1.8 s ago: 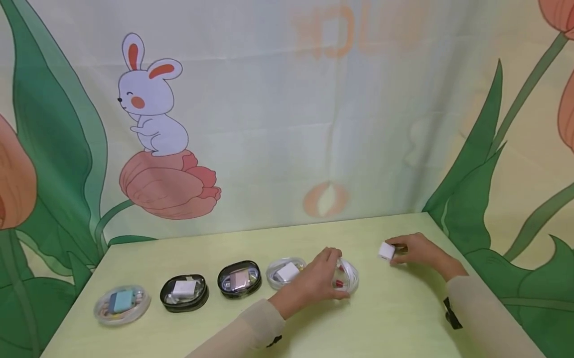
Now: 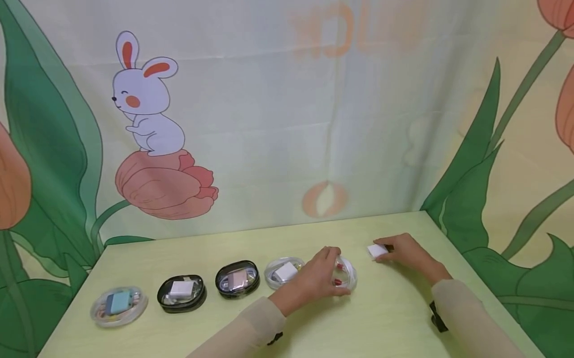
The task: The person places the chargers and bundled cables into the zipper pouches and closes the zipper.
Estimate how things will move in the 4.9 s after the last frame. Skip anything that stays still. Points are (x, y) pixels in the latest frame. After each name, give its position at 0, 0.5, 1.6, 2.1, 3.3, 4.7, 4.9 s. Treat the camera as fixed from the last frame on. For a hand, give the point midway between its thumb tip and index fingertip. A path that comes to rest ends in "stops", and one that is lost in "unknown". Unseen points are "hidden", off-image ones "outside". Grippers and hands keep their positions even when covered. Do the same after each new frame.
white cube charger: (378, 251) (375, 251) (342, 264) (337, 271) (335, 273) hidden hidden
left hand: (332, 261) (332, 261) (331, 260) (331, 260) (321, 265) (327, 259) (327, 256)
right hand: (359, 243) (358, 244) (330, 256) (329, 258) (341, 252) (338, 268) (340, 268)

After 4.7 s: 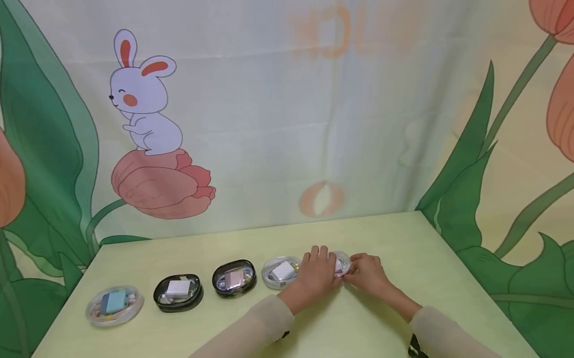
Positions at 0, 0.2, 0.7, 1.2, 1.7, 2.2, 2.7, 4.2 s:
right hand: (335, 268) (337, 267) (336, 262) (341, 256) (337, 261) (339, 256) (338, 258) (338, 251)

